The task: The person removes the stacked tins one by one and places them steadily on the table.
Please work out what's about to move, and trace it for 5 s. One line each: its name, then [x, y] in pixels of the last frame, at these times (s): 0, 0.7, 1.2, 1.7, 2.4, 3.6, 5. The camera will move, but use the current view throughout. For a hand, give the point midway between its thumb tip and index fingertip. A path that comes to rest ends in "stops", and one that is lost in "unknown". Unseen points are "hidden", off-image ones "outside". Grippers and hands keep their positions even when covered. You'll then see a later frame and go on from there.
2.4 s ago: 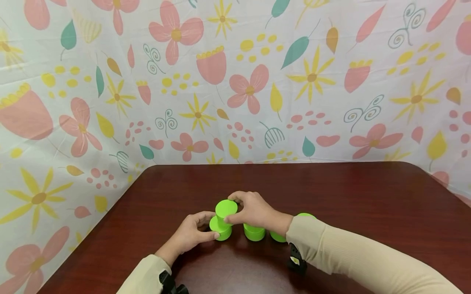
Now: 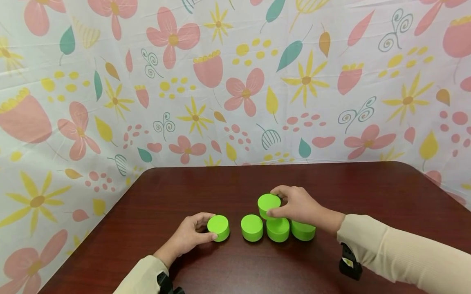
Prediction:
round lime green tin: [269, 207] [280, 205] [289, 207] [298, 208] [315, 209] [329, 223] [328, 226]
right hand: [276, 204] [287, 203] [295, 206] [304, 206] [321, 207] [335, 220] [334, 224]

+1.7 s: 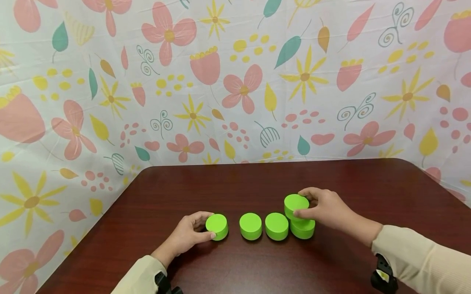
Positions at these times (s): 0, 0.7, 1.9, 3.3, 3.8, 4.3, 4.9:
round lime green tin: [297, 207] [314, 208] [328, 221] stops
right hand: [303, 205] [320, 205] [335, 218] [333, 222] stops

